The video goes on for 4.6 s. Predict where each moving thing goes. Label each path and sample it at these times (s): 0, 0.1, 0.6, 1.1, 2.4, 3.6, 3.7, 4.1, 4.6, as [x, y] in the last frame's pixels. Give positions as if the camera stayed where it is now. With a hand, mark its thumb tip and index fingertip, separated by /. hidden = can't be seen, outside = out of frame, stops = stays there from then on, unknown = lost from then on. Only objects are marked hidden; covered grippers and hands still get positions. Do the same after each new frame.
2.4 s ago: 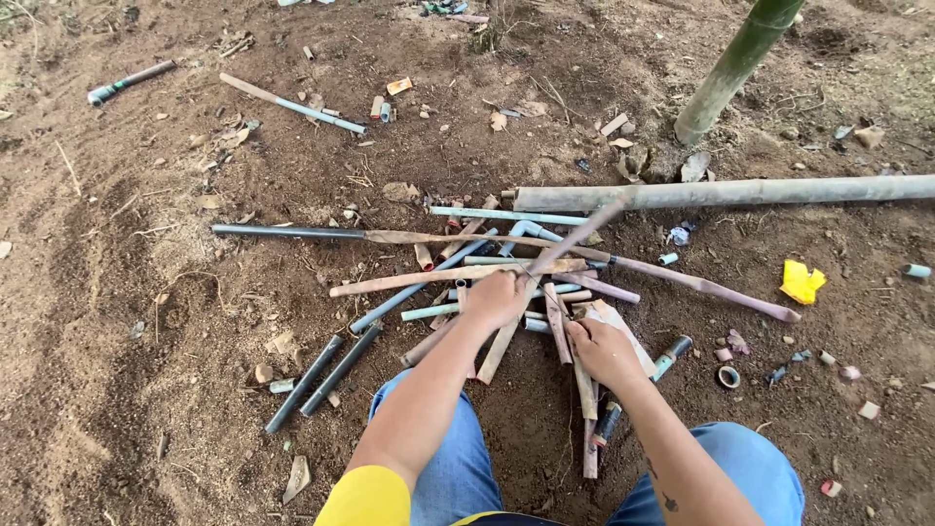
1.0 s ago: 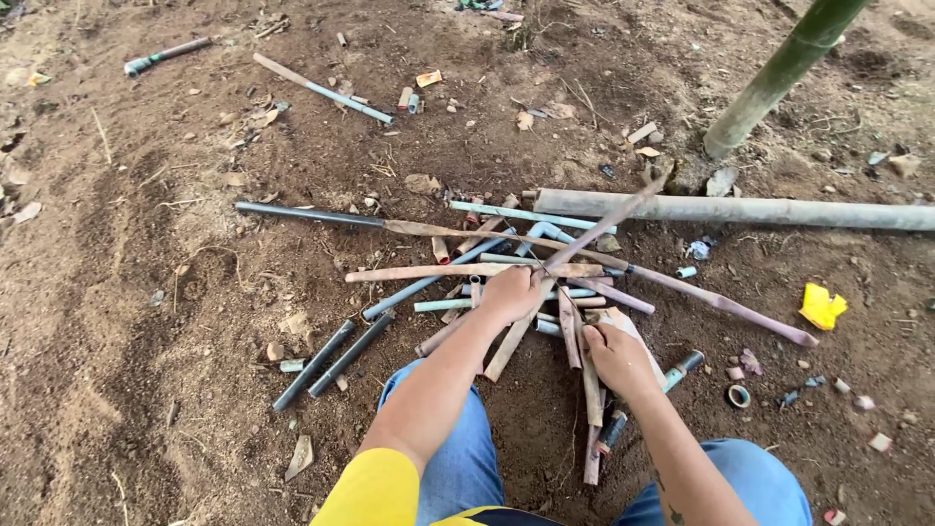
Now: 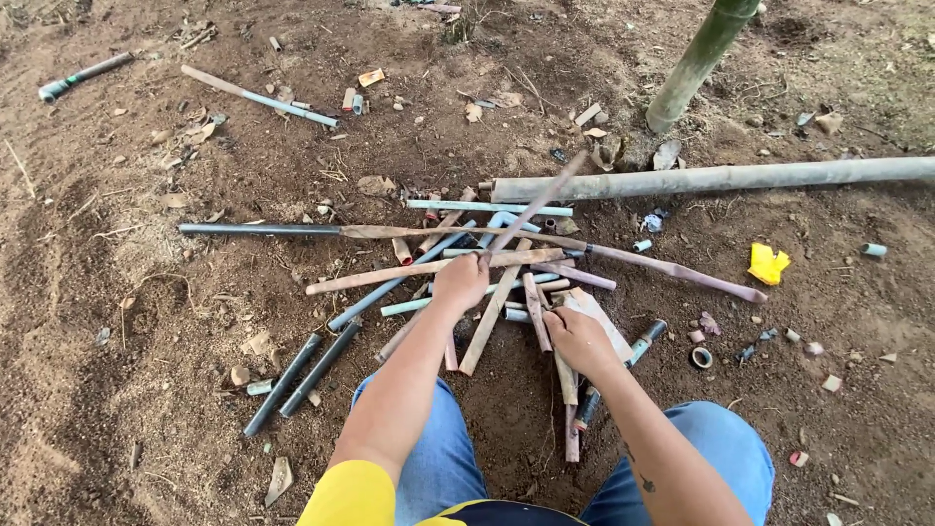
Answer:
long dirty pinkish-brown PVC pipe: [495, 245] [498, 246] [519, 259] [495, 245] [503, 260] [493, 255] [499, 253] [501, 251] [506, 262]
left hand: [486, 264]/[480, 276] [489, 263]/[483, 276] [506, 273]/[498, 284] [485, 265]/[480, 276] [492, 273]/[486, 279] [485, 271]/[479, 279] [488, 274]/[484, 281] [491, 271]/[486, 278] [497, 276]/[490, 284]

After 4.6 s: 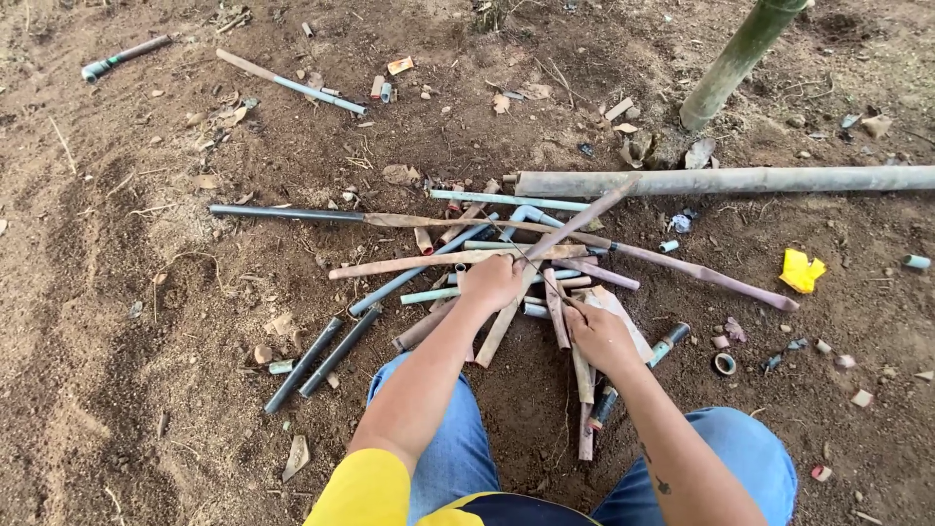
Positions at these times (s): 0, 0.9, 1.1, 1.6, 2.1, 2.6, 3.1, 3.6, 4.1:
long dirty pinkish-brown PVC pipe: [529, 256] [514, 237] [521, 239] [523, 244] [519, 246] [510, 234] [512, 227] [533, 249] [519, 236]
thin hacksaw blade: [535, 267] [517, 244] [518, 238] [522, 253] [521, 264] [508, 250] [516, 246] [531, 253] [525, 252]
left hand: [519, 269]/[511, 277] [510, 246]/[504, 260] [511, 246]/[503, 263] [516, 255]/[508, 270] [508, 255]/[506, 265] [501, 253]/[498, 259] [509, 240]/[502, 244] [526, 261]/[516, 264] [512, 252]/[505, 251]
right hand: [571, 311]/[566, 304] [565, 308]/[567, 301] [567, 306]/[567, 310] [568, 311]/[567, 313] [566, 317]/[566, 346] [568, 316]/[563, 347] [574, 313]/[568, 298] stops

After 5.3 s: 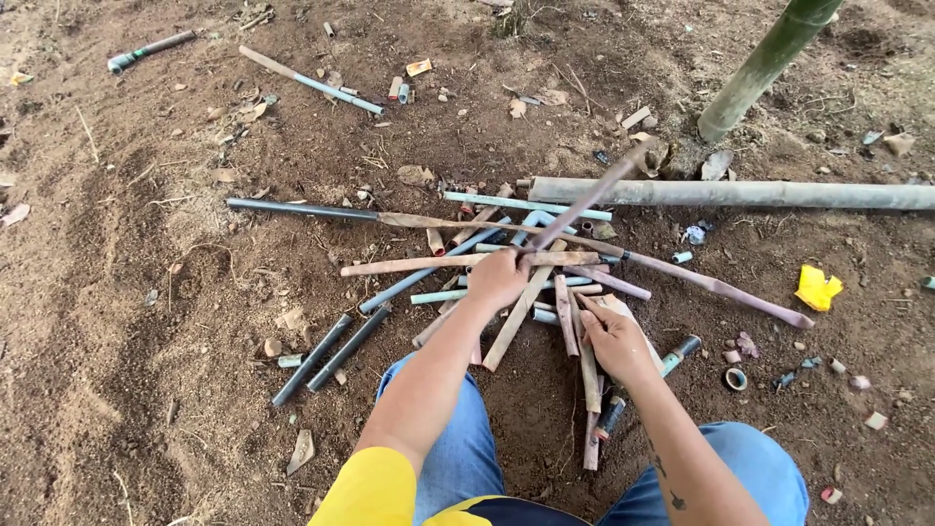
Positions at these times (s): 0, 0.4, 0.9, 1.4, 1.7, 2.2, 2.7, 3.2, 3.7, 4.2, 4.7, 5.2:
long dirty pinkish-brown PVC pipe: [538, 244] [543, 249] [548, 252] [533, 242] [538, 243] [533, 237] [527, 234] [548, 254] [536, 247] [549, 264] [550, 253] [542, 246]
thin hacksaw blade: [541, 260] [543, 262] [545, 263] [540, 265] [541, 263] [538, 264] [538, 264] [553, 274] [546, 266] [554, 278] [555, 274] [547, 268]
left hand: [532, 262]/[523, 263] [537, 265]/[528, 265] [541, 265]/[528, 270] [526, 259]/[519, 263] [528, 255]/[521, 267] [528, 251]/[520, 262] [525, 248]/[519, 256] [542, 266]/[538, 271] [531, 265]/[523, 275] [542, 278]/[532, 274] [542, 266]/[531, 276] [535, 261]/[534, 259]
right hand: [584, 318]/[579, 301] [582, 317]/[578, 301] [584, 317]/[579, 301] [584, 318]/[579, 306] [581, 316]/[577, 304] [579, 318]/[576, 305] [583, 318]/[580, 308] [583, 316]/[580, 309] [587, 316]/[582, 324] [584, 322]/[583, 308] [585, 314]/[577, 320] [584, 316]/[579, 308]

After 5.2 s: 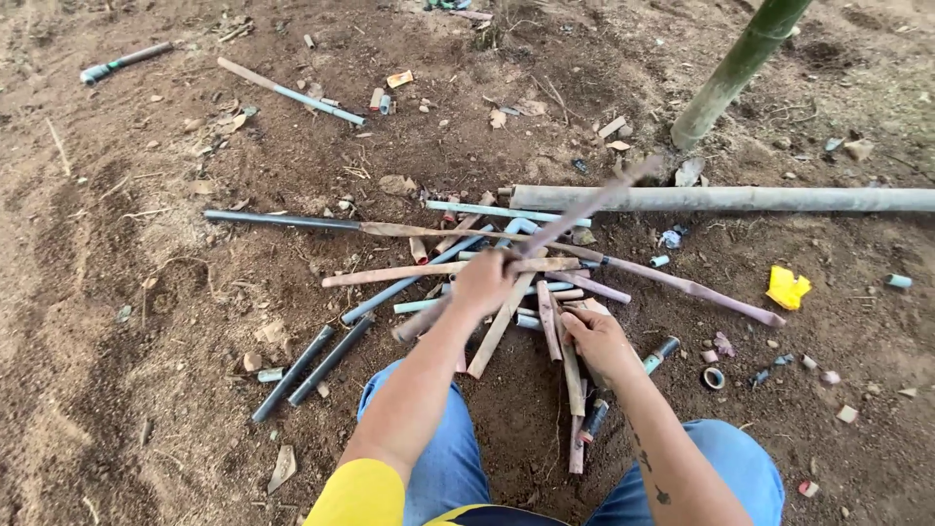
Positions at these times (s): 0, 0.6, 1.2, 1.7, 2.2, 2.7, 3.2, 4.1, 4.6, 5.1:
long dirty pinkish-brown PVC pipe: [524, 250] [521, 253] [503, 254] [499, 245] [495, 241] [500, 239] [516, 249] [508, 238] [515, 242] [503, 232]
thin hacksaw blade: [530, 272] [517, 267] [509, 273] [516, 285] [516, 280] [519, 276] stops
left hand: [519, 265]/[517, 263] [507, 263]/[506, 260] [495, 263]/[491, 266] [485, 257]/[487, 264] [483, 254]/[487, 258] [484, 250]/[488, 251] [511, 260]/[506, 258] [498, 251]/[498, 253] [506, 255]/[508, 252] [489, 244]/[493, 246]
right hand: [567, 317]/[562, 310] [561, 330]/[556, 327] [566, 345]/[560, 357] [564, 338]/[557, 351] [568, 333]/[560, 347] [569, 329]/[560, 341] [568, 325]/[561, 340] [569, 327]/[564, 335] stops

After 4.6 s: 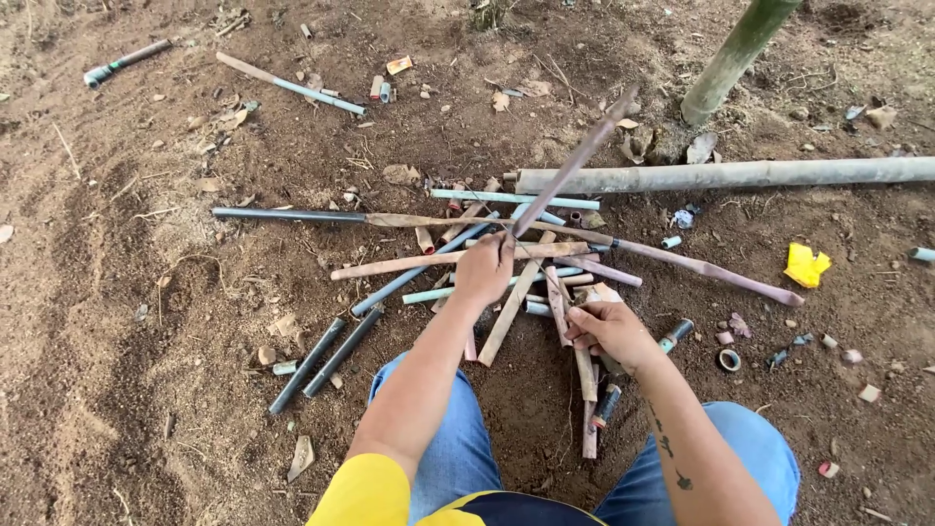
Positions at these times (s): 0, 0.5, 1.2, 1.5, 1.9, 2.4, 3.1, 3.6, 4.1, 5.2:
long dirty pinkish-brown PVC pipe: [519, 228] [506, 218] [511, 220] [497, 214] [510, 224] [508, 223] [509, 225] [511, 227] [522, 236] [523, 238]
left hand: [510, 241]/[512, 238] [493, 231]/[497, 233] [498, 231]/[501, 233] [487, 226]/[495, 233] [498, 234]/[499, 237] [498, 236]/[500, 242] [496, 238]/[495, 254] [502, 236]/[502, 246] [515, 246]/[515, 255] [520, 252]/[521, 254]
right hand: [574, 310]/[569, 316] [576, 311]/[570, 317] [577, 311]/[570, 316] [576, 312]/[569, 318] [577, 312]/[569, 318] [567, 316]/[559, 297] [572, 315]/[562, 295] [572, 312]/[564, 292] [574, 311]/[567, 291] [579, 313]/[577, 305]

